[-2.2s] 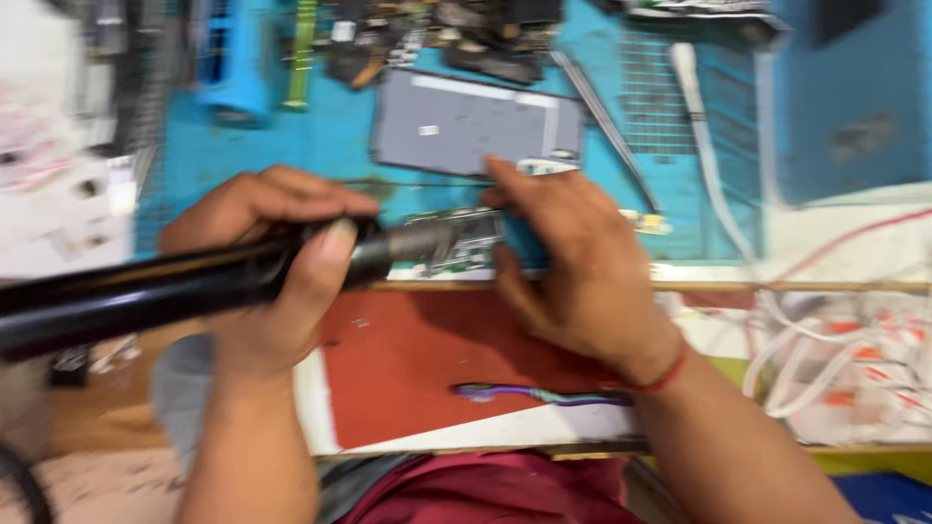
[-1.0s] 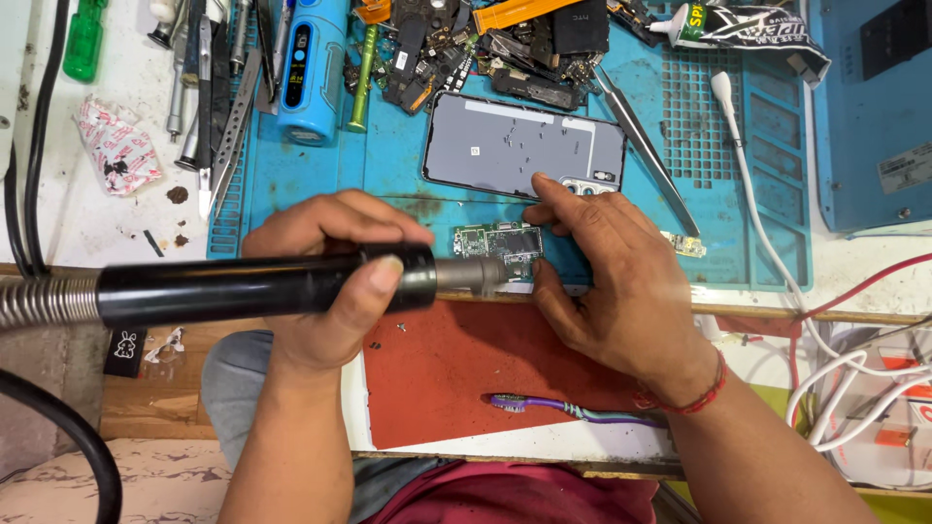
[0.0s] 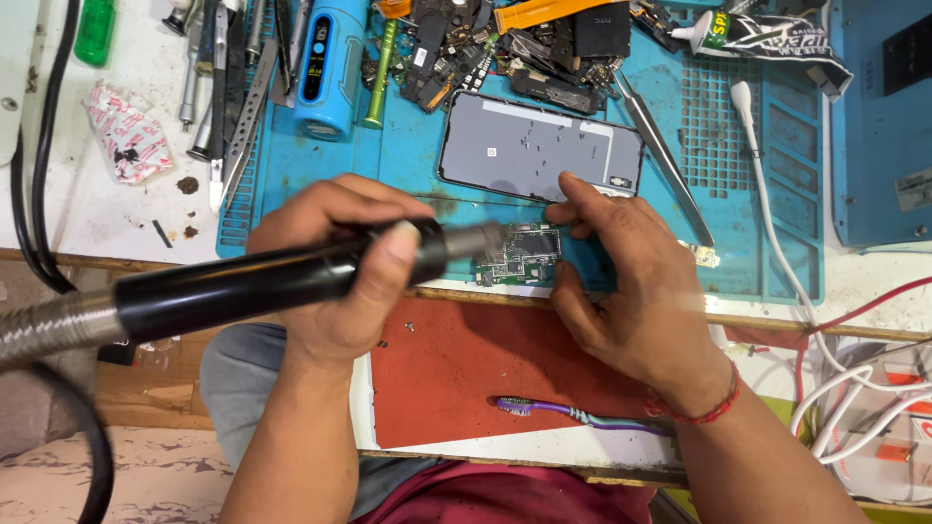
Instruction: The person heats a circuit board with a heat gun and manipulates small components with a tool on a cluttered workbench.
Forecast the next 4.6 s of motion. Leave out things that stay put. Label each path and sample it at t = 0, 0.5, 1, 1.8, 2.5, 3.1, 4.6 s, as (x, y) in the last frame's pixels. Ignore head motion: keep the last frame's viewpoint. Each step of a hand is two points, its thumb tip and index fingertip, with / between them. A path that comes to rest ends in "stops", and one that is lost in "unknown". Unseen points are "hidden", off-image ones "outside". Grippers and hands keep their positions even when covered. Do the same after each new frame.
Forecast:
left hand: (413, 245)/(399, 229) (405, 237)/(390, 228) (399, 257)/(392, 251) (384, 247)/(388, 248) (390, 239)/(391, 251) (388, 229)/(387, 234) (410, 251)/(404, 239)
right hand: (562, 271)/(564, 175) (534, 288)/(550, 185) (528, 304)/(537, 199) (534, 307)/(545, 204) (549, 309)/(562, 207) (542, 310)/(553, 206) (547, 293)/(552, 210)

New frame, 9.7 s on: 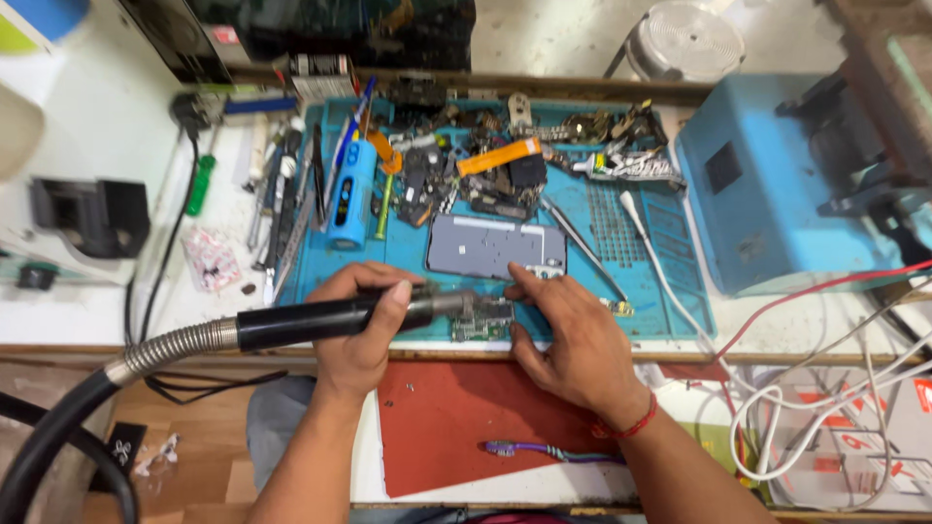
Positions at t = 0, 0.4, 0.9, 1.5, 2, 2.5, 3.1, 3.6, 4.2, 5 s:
left hand: (411, 292)/(406, 297) (415, 299)/(410, 302) (405, 301)/(400, 298) (406, 300)/(400, 295) (400, 293)/(395, 290) (393, 291)/(384, 298) (403, 295)/(391, 292) (403, 301)/(395, 299) stops

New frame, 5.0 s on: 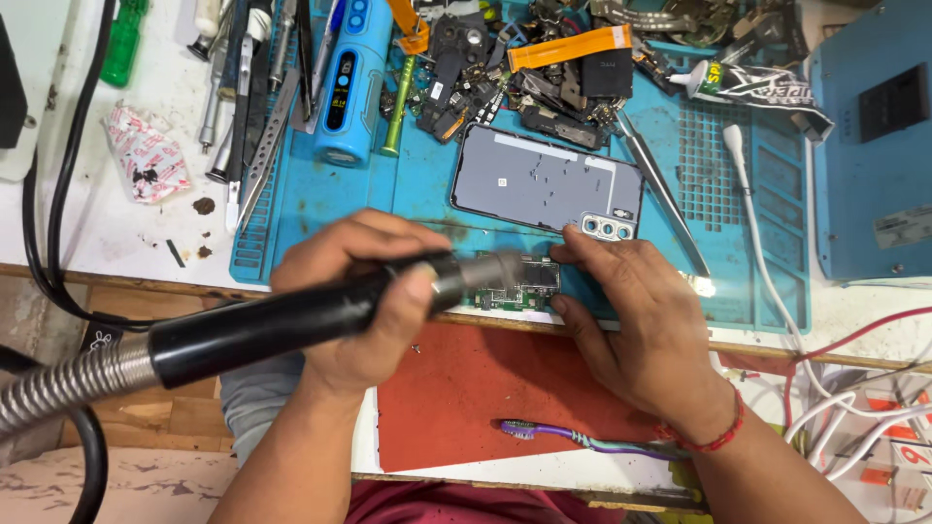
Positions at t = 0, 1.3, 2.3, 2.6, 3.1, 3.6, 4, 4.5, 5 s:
left hand: (436, 276)/(418, 260) (446, 279)/(428, 259) (446, 280)/(427, 259) (449, 279)/(429, 257) (437, 278)/(419, 263) (403, 294)/(400, 270) (426, 283)/(413, 261) (439, 279)/(419, 255) (449, 264)/(433, 243)

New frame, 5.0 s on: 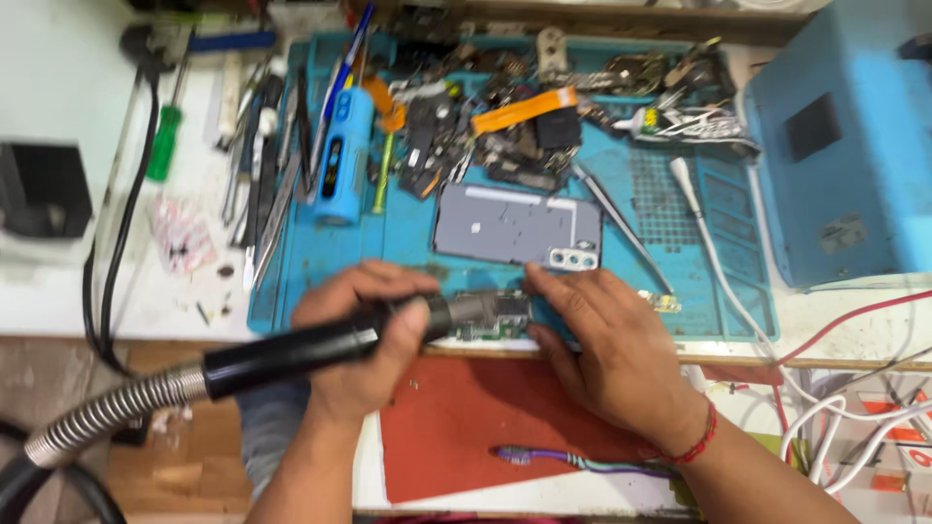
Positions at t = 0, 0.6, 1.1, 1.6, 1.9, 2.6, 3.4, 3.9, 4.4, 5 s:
left hand: (417, 312)/(407, 297) (424, 328)/(408, 312) (414, 329)/(402, 313) (426, 329)/(410, 311) (435, 336)/(416, 316) (429, 340)/(408, 319) (421, 337)/(403, 314) (429, 340)/(405, 314) (423, 346)/(405, 318) (424, 338)/(404, 316)

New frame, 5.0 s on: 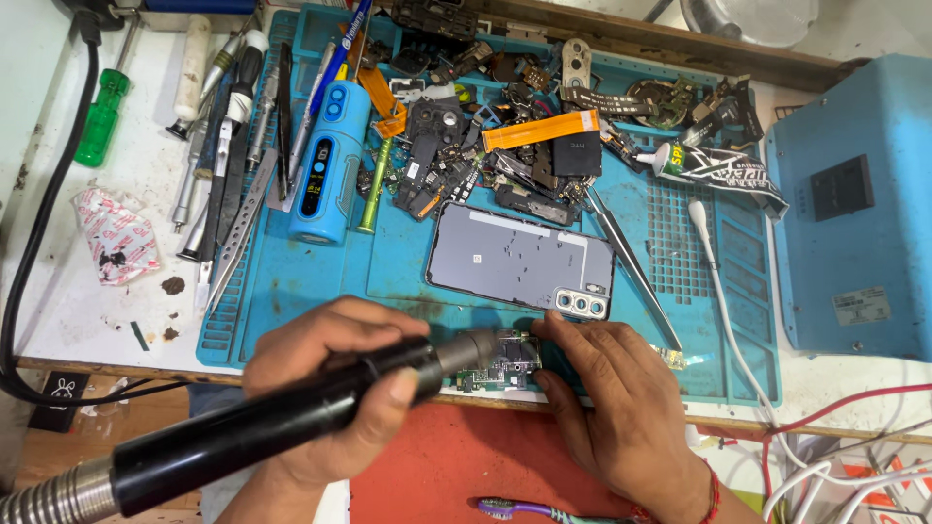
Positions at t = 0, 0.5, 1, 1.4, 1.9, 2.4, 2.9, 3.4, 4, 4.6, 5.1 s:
left hand: (419, 392)/(395, 356) (414, 390)/(389, 356) (420, 393)/(394, 356) (421, 392)/(395, 354) (424, 395)/(396, 353) (407, 402)/(386, 359) (404, 394)/(379, 360) (412, 393)/(388, 356) (410, 407)/(389, 363) (401, 400)/(379, 359) (396, 402)/(377, 360)
right hand: (543, 373)/(553, 310) (543, 374)/(552, 308) (545, 372)/(552, 309) (544, 372)/(551, 307) (544, 370)/(553, 306) (524, 390)/(549, 304) (523, 390)/(549, 301) (532, 388)/(552, 304) (533, 384)/(567, 297) stops

